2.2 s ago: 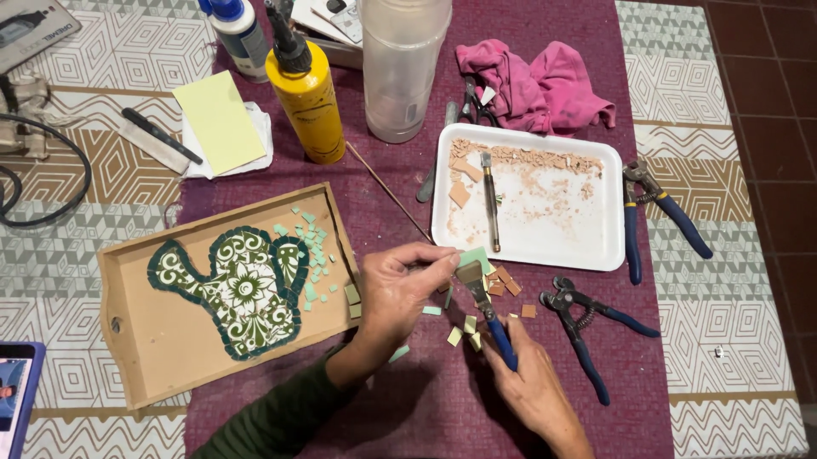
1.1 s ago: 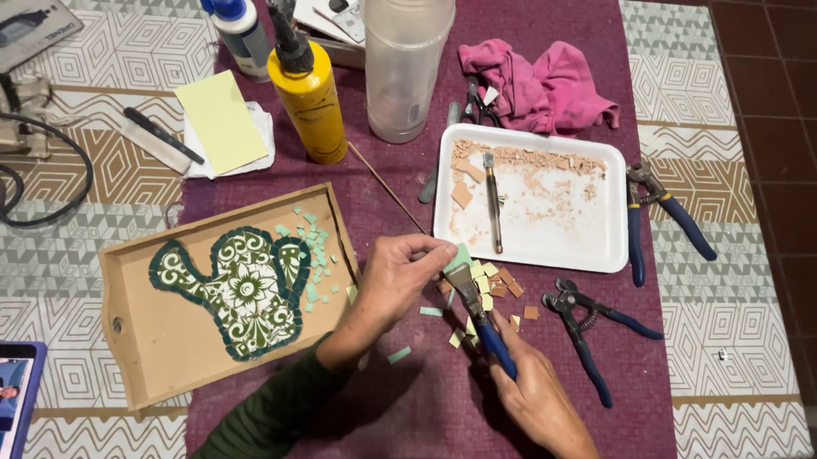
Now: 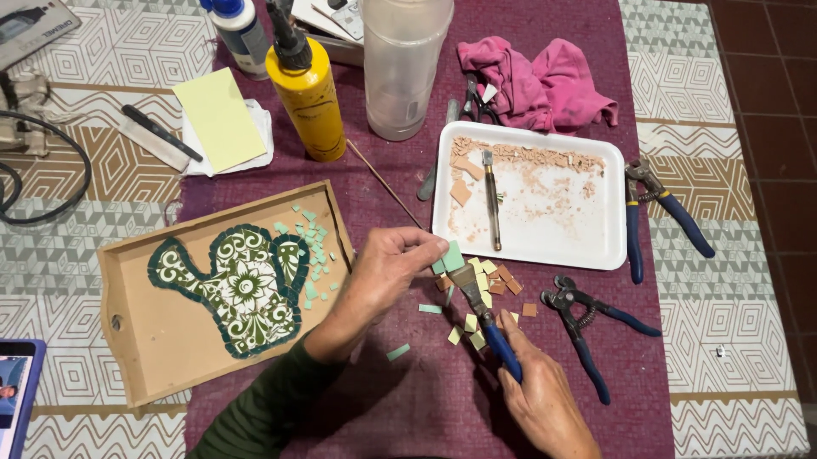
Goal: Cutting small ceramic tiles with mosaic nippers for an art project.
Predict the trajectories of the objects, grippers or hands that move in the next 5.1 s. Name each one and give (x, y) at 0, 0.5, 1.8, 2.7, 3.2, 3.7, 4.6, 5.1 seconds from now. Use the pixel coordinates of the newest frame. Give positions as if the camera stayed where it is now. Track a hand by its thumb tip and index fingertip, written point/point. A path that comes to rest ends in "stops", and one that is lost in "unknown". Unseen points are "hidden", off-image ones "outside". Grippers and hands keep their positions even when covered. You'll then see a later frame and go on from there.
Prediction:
blue-handled flat-jaw tile nippers: (486, 320) (486, 317) (486, 315) (504, 328) (516, 315) (493, 317) (493, 317) (484, 315)
mint green tile piece: (452, 256) (453, 256) (459, 258) (457, 248) (455, 242) (464, 260) (471, 263) (457, 259)
left hand: (443, 247)/(451, 251) (444, 250)/(453, 250) (453, 263)/(457, 250) (436, 278)/(441, 287) (442, 247)/(443, 242) (451, 259)/(454, 261) (457, 266)/(460, 267) (446, 263)/(450, 259)
right hand: (513, 377)/(508, 317) (513, 376)/(508, 312) (485, 351)/(486, 346) (521, 367)/(526, 337) (519, 358)/(516, 327) (505, 362)/(507, 309) (493, 347)/(492, 338) (485, 349)/(486, 341)

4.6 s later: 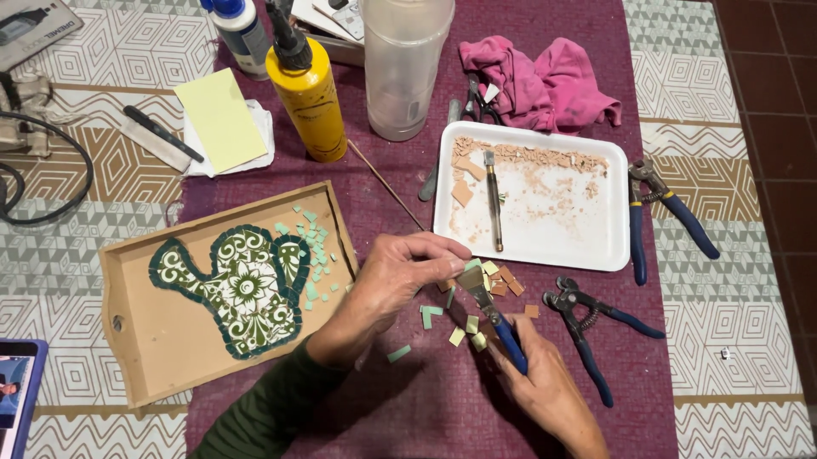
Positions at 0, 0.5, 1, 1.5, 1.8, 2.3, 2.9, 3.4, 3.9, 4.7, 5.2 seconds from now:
blue-handled flat-jaw tile nippers: (494, 317) (485, 316) (471, 321) (479, 319) (493, 321) (517, 317) (489, 323) (490, 325) (492, 328) (464, 329) (472, 324)
mint green tile piece: (471, 264) (457, 260) (434, 273) hidden hidden hidden hidden hidden hidden hidden hidden
mint green tile strip: (426, 319) (426, 319) (426, 319) (426, 319) (425, 310) (440, 272) (458, 270) (461, 271) (465, 276) hidden hidden
left hand: (457, 266)/(460, 268) (447, 263)/(450, 260) (424, 273)/(426, 281) (410, 267)/(417, 265) (419, 329)/(429, 306) (426, 273)/(432, 274) (442, 269)/(454, 262) (444, 273)/(457, 267) (447, 281)/(457, 274) (398, 272)/(405, 275) (411, 297)/(407, 307)
right hand: (494, 348)/(493, 339) (486, 350)/(487, 342) (489, 362)/(481, 315) (507, 363)/(497, 329) (528, 374)/(515, 323) (520, 359)/(518, 315) (489, 359)/(488, 312) (484, 354)/(485, 323) (481, 353)/(484, 339) (497, 374)/(486, 320) (506, 364)/(501, 310)

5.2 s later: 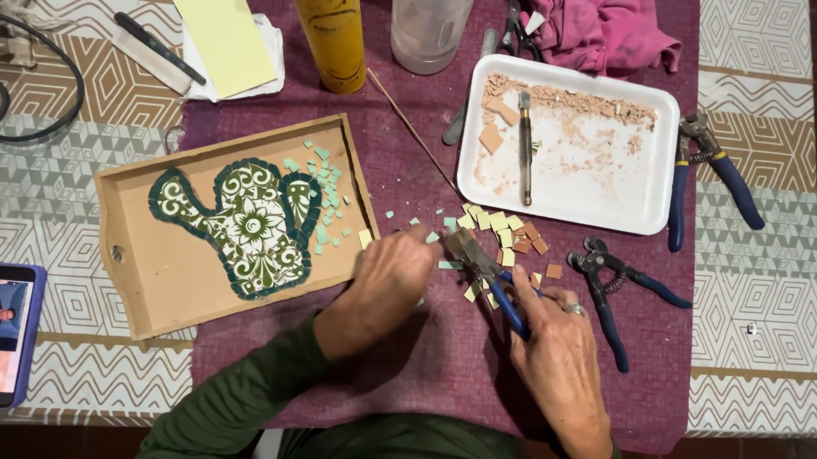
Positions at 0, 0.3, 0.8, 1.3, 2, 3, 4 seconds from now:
blue-handled flat-jaw tile nippers: (492, 280) (513, 273) (542, 270) (517, 286) (512, 286) (504, 298) (524, 293)
mint green tile strip: (431, 237) (447, 241) (473, 248) (492, 221) (489, 233) (488, 242) hidden
left hand: (430, 247)/(424, 258) (442, 259)/(438, 269) (460, 256)/(463, 254) (473, 231)/(476, 227) (468, 233)/(476, 229) (466, 206)/(529, 232) (442, 217)/(466, 219)
right hand: (523, 323)/(525, 269) (535, 323)/(543, 259) (537, 319)/(550, 269) (513, 322)/(516, 272) (509, 326)/(510, 283) (497, 322)/(492, 306) (549, 349)/(548, 294)

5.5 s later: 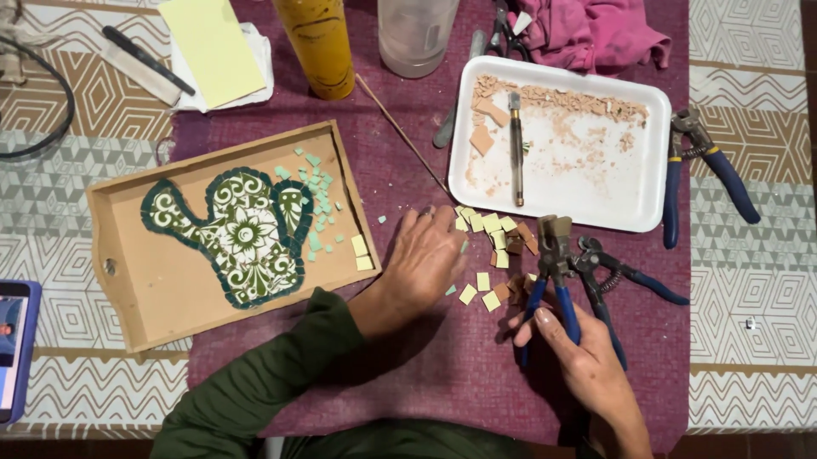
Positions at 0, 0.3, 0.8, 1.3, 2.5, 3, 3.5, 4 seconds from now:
blue-handled flat-jaw tile nippers: (553, 278) (550, 277) (544, 277) (528, 284) (508, 292) stops
mint green tile strip: hidden (466, 248) (481, 237) (477, 228) (471, 230) (479, 227) (480, 230) (484, 232)
left hand: (458, 257)/(450, 252) (453, 254)/(460, 240) (468, 246)/(477, 238) (459, 241)/(476, 224) (453, 238)/(464, 227) (458, 236)/(471, 225) (460, 241)/(480, 227) (468, 247)/(483, 234)
right hand: (543, 315)/(522, 318) (539, 313)/(519, 305) (535, 316)/(517, 317) (518, 321)/(507, 315) (507, 327)/(500, 296) (504, 325)/(505, 289) (501, 319)/(499, 290) (495, 325)/(496, 282)

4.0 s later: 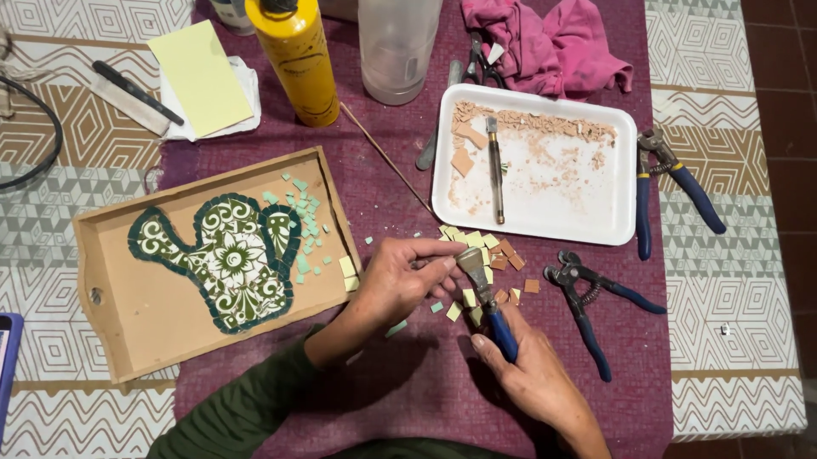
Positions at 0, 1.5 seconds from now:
left hand: (450, 266)/(464, 253) (393, 350)/(399, 332)
right hand: (480, 342)/(480, 300) (512, 352)/(477, 331)

